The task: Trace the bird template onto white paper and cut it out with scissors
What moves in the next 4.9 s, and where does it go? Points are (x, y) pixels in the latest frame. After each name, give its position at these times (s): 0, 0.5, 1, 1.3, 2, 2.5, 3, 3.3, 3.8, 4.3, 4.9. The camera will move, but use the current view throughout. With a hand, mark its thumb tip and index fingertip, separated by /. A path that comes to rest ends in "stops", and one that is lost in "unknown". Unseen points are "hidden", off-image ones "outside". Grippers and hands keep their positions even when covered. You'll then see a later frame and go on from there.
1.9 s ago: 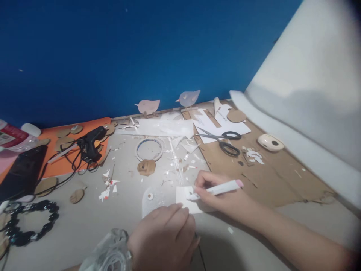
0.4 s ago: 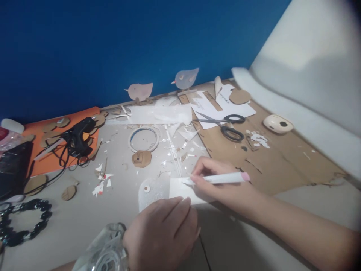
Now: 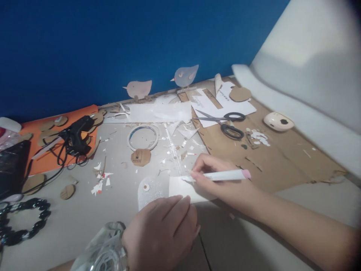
white marker with pink end: (217, 176) (219, 175) (219, 176) (220, 179) (222, 184) (224, 181) (224, 176) (224, 176) (223, 177) (227, 182) (229, 175)
right hand: (195, 173)/(200, 179) (194, 175)/(201, 179) (194, 176)/(200, 181) (194, 178)/(201, 182) (195, 182)/(201, 186) (197, 177)/(202, 181) (199, 174)/(205, 179) (199, 175)/(206, 180) (198, 177)/(206, 183) (201, 179)/(208, 185) (201, 175)/(208, 181)

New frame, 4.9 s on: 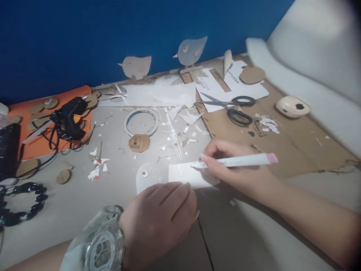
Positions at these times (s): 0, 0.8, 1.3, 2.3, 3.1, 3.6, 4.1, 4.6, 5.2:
white marker with pink end: (234, 162) (231, 163) (226, 161) (227, 164) (231, 162) (238, 164) (228, 164) (221, 164) (220, 168)
small rectangular piece of white paper: (192, 175) (186, 176) (185, 175) (184, 175) (185, 175) (185, 176) (177, 179) stops
right hand: (203, 162)/(210, 167) (200, 160)/(206, 167) (197, 159)/(204, 166) (200, 162)/(207, 170) (202, 160)/(208, 167) (204, 157)/(209, 165) (194, 163)/(199, 171) (191, 166)/(197, 170) (190, 172)/(199, 176)

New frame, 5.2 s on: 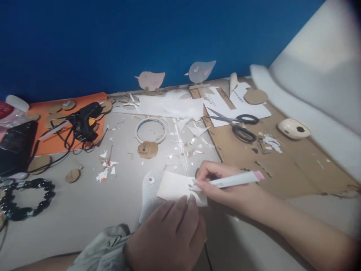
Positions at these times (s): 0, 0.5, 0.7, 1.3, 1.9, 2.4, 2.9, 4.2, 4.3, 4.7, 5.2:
white marker with pink end: (227, 181) (231, 181) (231, 183) (232, 176) (234, 180) (236, 179) (239, 176) (239, 178) (239, 177) (242, 178) (244, 172)
right hand: (198, 182)/(205, 188) (200, 177)/(207, 184) (200, 177)/(208, 184) (202, 175)/(209, 183) (203, 181)/(211, 188) (205, 179)/(213, 185) (207, 174)/(215, 181) (210, 181)/(220, 187) (210, 182)/(220, 188) (211, 177)/(221, 185) (212, 171)/(220, 179)

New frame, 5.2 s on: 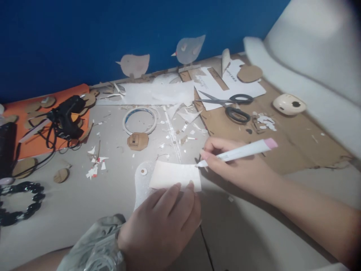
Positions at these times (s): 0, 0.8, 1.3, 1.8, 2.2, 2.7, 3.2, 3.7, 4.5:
white marker with pink end: (236, 154) (235, 152) (237, 155) (251, 147) (244, 156) (233, 173) (229, 169) (257, 159) (235, 156)
small rectangular piece of white paper: (175, 176) (175, 176) (175, 176) (176, 177) (175, 177) (176, 177) (183, 161) (187, 148) (191, 154)
left hand: (195, 215)/(198, 196) (195, 215)/(199, 197) (195, 216)/(198, 196) (194, 217)/(199, 197) (196, 208)/(199, 198) (200, 212)/(199, 200) (174, 195)/(175, 193) (153, 159)/(159, 168) (174, 202)/(188, 189)
right hand: (204, 156)/(212, 163) (204, 161)/(214, 167) (206, 161)/(216, 167) (210, 153)/(219, 161) (208, 141)/(204, 146) (202, 160)/(198, 161) (205, 155)/(201, 148) (219, 141)/(218, 136) (215, 141)/(212, 142)

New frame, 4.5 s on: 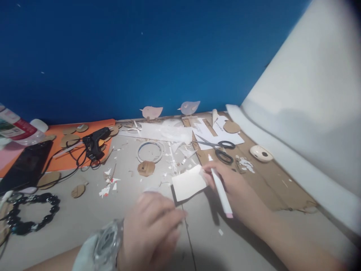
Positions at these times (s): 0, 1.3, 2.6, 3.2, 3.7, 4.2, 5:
white marker with pink end: (221, 190) (217, 190) (213, 196) (214, 192) (212, 196) (212, 196) (214, 190)
small rectangular piece of white paper: (189, 184) (196, 198) stops
left hand: (174, 222)/(185, 211) (186, 243)/(183, 209) (188, 238)/(181, 211) stops
right hand: (207, 176)/(205, 176) (194, 187)/(196, 197) (189, 197)/(191, 202) (190, 192)/(194, 200) (188, 197)/(191, 203) (187, 200)/(191, 207) (189, 192)/(194, 197)

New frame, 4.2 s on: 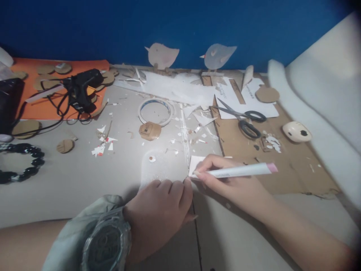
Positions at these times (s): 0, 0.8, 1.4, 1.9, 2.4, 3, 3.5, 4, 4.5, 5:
white marker with pink end: (234, 172) (239, 165) (241, 166) (241, 170) (239, 172) (240, 168) (242, 166) (246, 165) (236, 169) (236, 169)
right hand: (199, 172)/(202, 179) (202, 163)/(207, 169) (203, 164)/(210, 172) (202, 169)/(207, 176) (200, 173)/(205, 179) (199, 169)/(204, 174) (200, 164)/(206, 169) (214, 161)/(215, 168) (209, 162)/(216, 172) (207, 162)/(215, 171)

